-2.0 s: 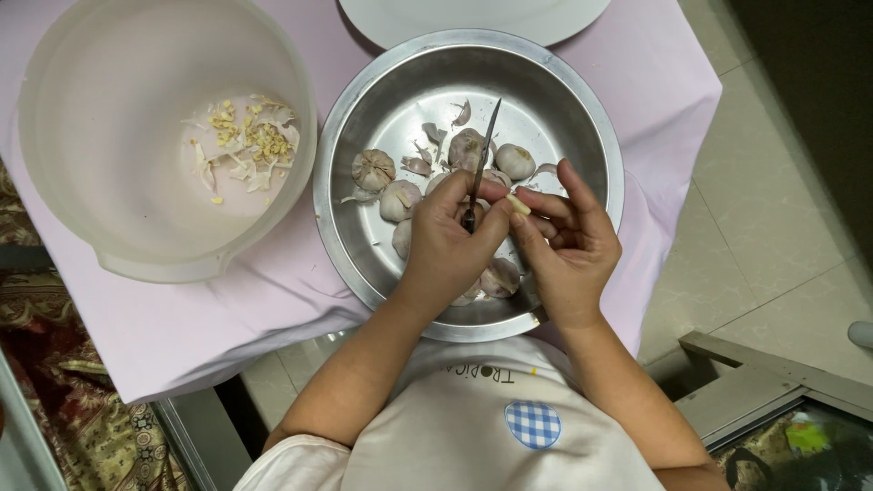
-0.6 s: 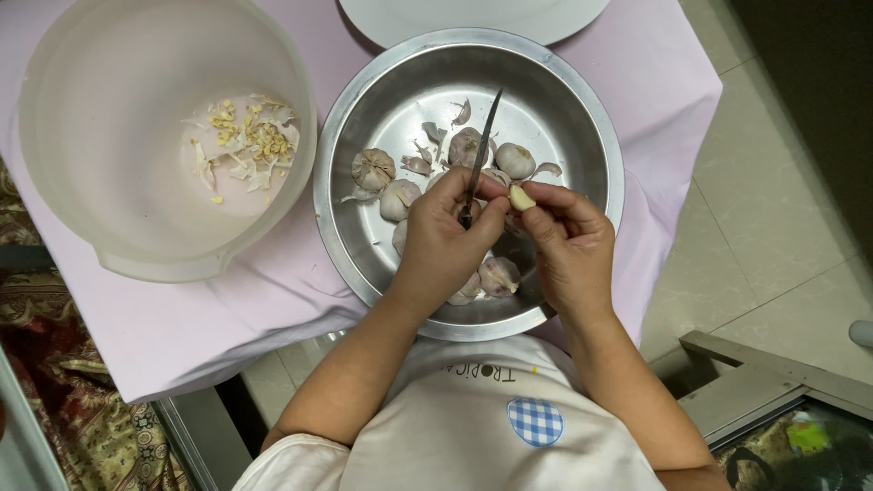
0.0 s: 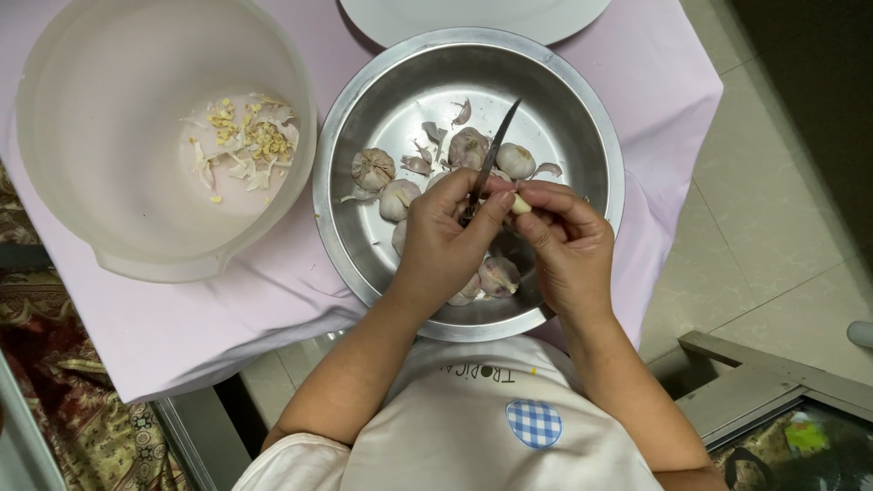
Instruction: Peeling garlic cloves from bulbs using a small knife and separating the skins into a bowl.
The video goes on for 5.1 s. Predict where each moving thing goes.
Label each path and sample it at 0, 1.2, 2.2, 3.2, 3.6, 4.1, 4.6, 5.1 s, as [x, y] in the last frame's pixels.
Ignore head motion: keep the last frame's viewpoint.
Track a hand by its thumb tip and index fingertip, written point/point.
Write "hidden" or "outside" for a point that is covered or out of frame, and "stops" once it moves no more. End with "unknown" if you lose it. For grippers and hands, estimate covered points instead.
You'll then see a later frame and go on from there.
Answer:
small knife with green handle: [486, 166] [490, 166] [484, 174] [482, 170] [504, 179] [499, 178] [502, 179] [510, 178]
small peeled garlic clove: [520, 203] [512, 205] [503, 208] [517, 200] [515, 204] [520, 199] [514, 202] [512, 203]
left hand: [507, 187]/[512, 186] [501, 198]/[503, 194] [491, 204]/[493, 202] [486, 194]/[487, 196] [497, 198]/[494, 200] [502, 201]/[497, 199] [501, 203]/[494, 203] [507, 198]/[498, 203]
right hand: [522, 211]/[530, 192] [524, 209]/[524, 194] [511, 215]/[512, 201] [530, 206]/[522, 186] [526, 207]/[523, 186] [532, 203]/[523, 178] [523, 210]/[521, 185] [518, 210]/[521, 185]

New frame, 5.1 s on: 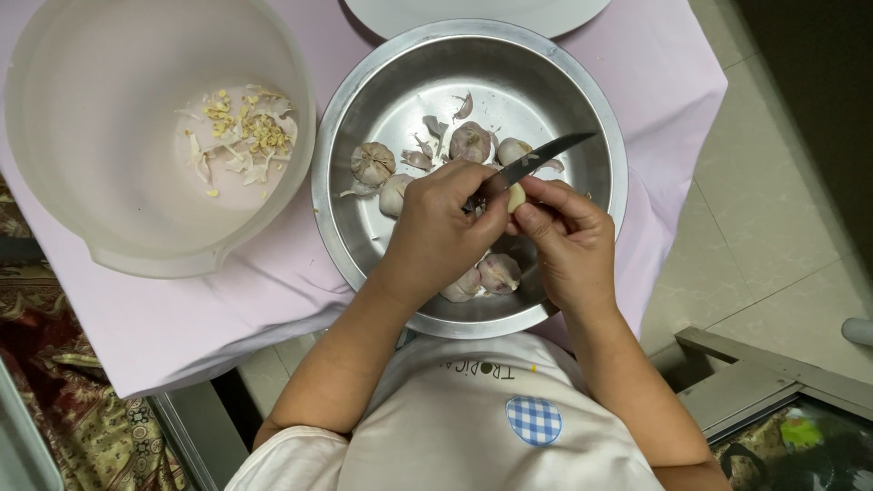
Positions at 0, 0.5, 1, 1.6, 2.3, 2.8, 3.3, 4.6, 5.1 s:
small knife with green handle: [514, 172] [509, 170] [509, 173] [508, 175] [509, 177] [505, 173] [517, 178] [483, 159] [485, 163]
left hand: [511, 192]/[502, 197] [509, 196]/[502, 200] [509, 196]/[503, 201] [506, 195]/[502, 201] [507, 198]/[501, 199] [504, 193]/[499, 203] [499, 195]/[497, 200] [491, 182]/[488, 197] [503, 194]/[504, 176]
right hand: [521, 204]/[524, 179] [518, 210]/[524, 182] [514, 213]/[523, 186] [514, 213]/[522, 186] [521, 209]/[525, 184] [522, 212]/[524, 187] [516, 215]/[523, 191] [539, 199]/[523, 165] [523, 211]/[531, 182]

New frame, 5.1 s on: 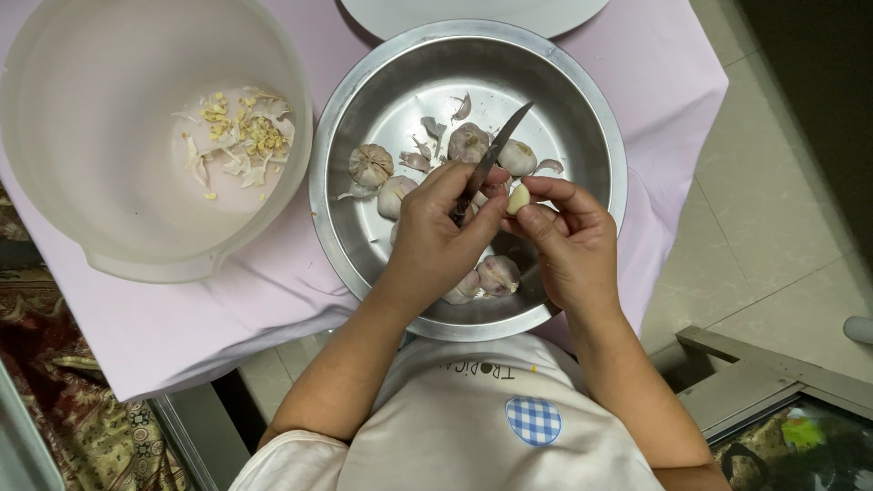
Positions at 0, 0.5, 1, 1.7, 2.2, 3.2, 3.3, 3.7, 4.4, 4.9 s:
small knife with green handle: [484, 165] [487, 169] [429, 161] [410, 169] [419, 161] [430, 165] [431, 162] [495, 142] [505, 162] [504, 172]
small peeled garlic clove: [518, 199] [519, 199] [548, 114] outside stops
larger peeled garlic clove: hidden hidden hidden outside outside outside outside [520, 95] [508, 141] [512, 149]
left hand: [502, 196]/[504, 178] [512, 205]/[507, 182] [455, 186]/[461, 178] [444, 197]/[444, 197] [436, 189]/[441, 160] [448, 190]/[442, 172] [442, 181]/[437, 143] [472, 174]/[470, 114] [468, 213]/[495, 155] [474, 211]/[493, 148]
right hand: [524, 212]/[531, 183] [514, 219]/[547, 168] [548, 120]/[558, 97] [571, 4]/outside outside outside outside [513, 127]/[513, 64] [502, 166]/[502, 117] [513, 177]/[506, 121]

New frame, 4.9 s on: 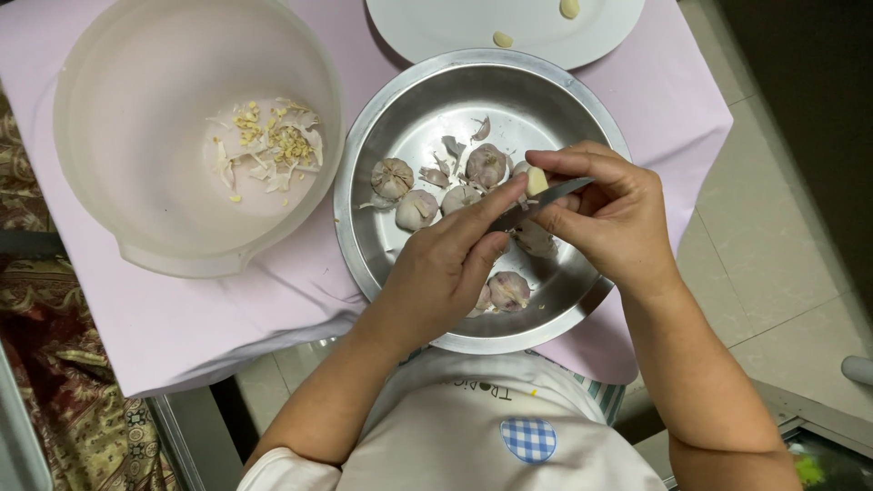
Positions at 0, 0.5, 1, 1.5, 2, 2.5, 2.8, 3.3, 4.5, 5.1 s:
small knife with green handle: [532, 203] [476, 166] [454, 161] [440, 164] [485, 184] [509, 194] [525, 208] [537, 219] [462, 185] [491, 182]
larger peeled garlic clove: [536, 181] [555, 124] [564, 15] [564, 15] [564, 15] [564, 15] [564, 15] [564, 15] hidden hidden
partial garlic bulb with stem: [535, 239] [535, 239] [535, 239] [534, 238] [539, 220] [534, 214] [538, 219] [543, 228] [524, 220] [513, 270]
garlic clove with pinkish skin: hidden hidden hidden hidden hidden hidden hidden hidden [485, 207] [509, 215]
left hand: [500, 238]/[523, 180] [456, 199]/[475, 154] [441, 195]/[449, 160] [425, 203]/[433, 164] [482, 228]/[487, 193] [513, 227]/[507, 197] [529, 244]/[519, 216] [509, 246]/[506, 227] [480, 202]/[497, 205] [500, 210]/[518, 197]
right hand: [535, 207]/[533, 155] [548, 141]/[553, 108] [593, 12]/[586, 14] [533, 252]/[518, 233] [545, 230]/[544, 181] [552, 238]/[549, 179] [548, 227]/[562, 195] [519, 236]/[530, 206] [548, 216]/[540, 204] [505, 234]/[517, 206]

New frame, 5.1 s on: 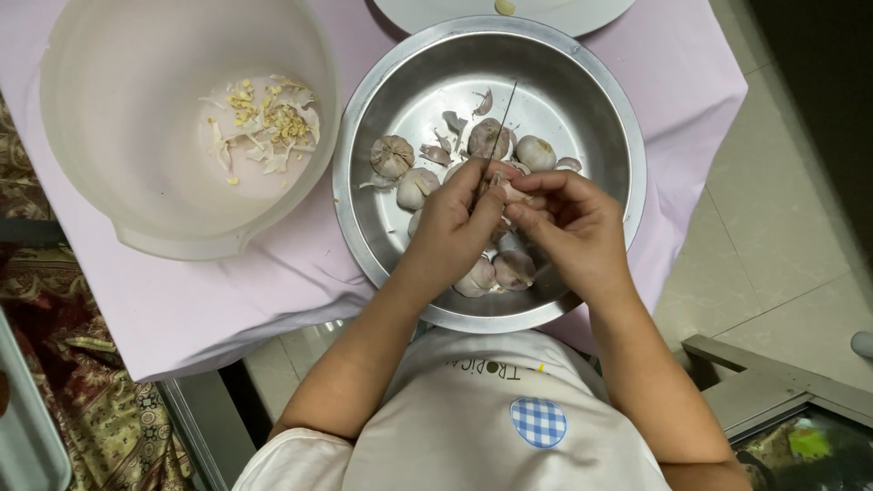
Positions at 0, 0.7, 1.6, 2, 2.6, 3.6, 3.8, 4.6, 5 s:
small knife with green handle: [490, 157] [456, 141] [552, 197] [546, 200] [546, 179] [487, 145] [518, 168] [563, 191] [550, 174]
garlic clove with pinkish skin: [509, 191] [546, 184] [553, 193] [552, 194] [551, 175] [560, 175] [557, 180] stops
left hand: [499, 186]/[517, 172] [471, 170]/[483, 166] [531, 224]/[544, 177] [530, 219]/[546, 177] [528, 205]/[539, 172] [475, 177]/[481, 137] [507, 197]/[508, 146] [541, 217]/[561, 172] [528, 209]/[546, 171]
right hand: [504, 211]/[517, 182] [548, 191]/[546, 170] [529, 195]/[552, 176] [532, 199]/[551, 185] [535, 183]/[549, 174] [565, 181]/[568, 156] [560, 187]/[562, 157] [542, 193]/[561, 169] [546, 194]/[561, 165]

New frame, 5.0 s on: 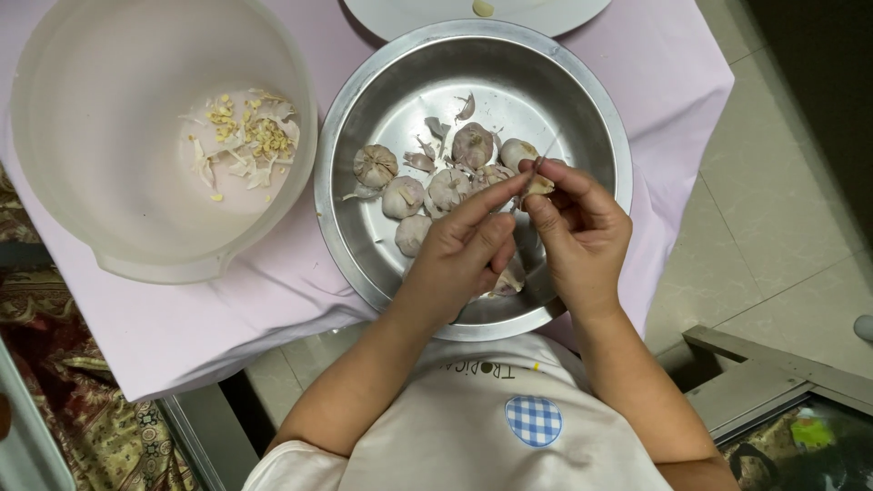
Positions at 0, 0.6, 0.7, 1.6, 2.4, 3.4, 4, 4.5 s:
small knife with green handle: [529, 179] [535, 194] [530, 192] [519, 200] [494, 189] [541, 192] [529, 179] [533, 194]
left hand: [508, 216]/[525, 176] [513, 223]/[531, 177] [509, 218]/[530, 173] [503, 223]/[523, 184] [474, 222]/[488, 177] [520, 224]/[535, 171] [501, 212]/[525, 171] [517, 224]/[533, 168]
right hand: [527, 198]/[541, 168] [527, 194]/[540, 164] [527, 194]/[540, 164] [537, 190]/[538, 171] [554, 179]/[548, 154] [533, 201]/[546, 183] [540, 198]/[541, 179] [533, 199]/[546, 179]

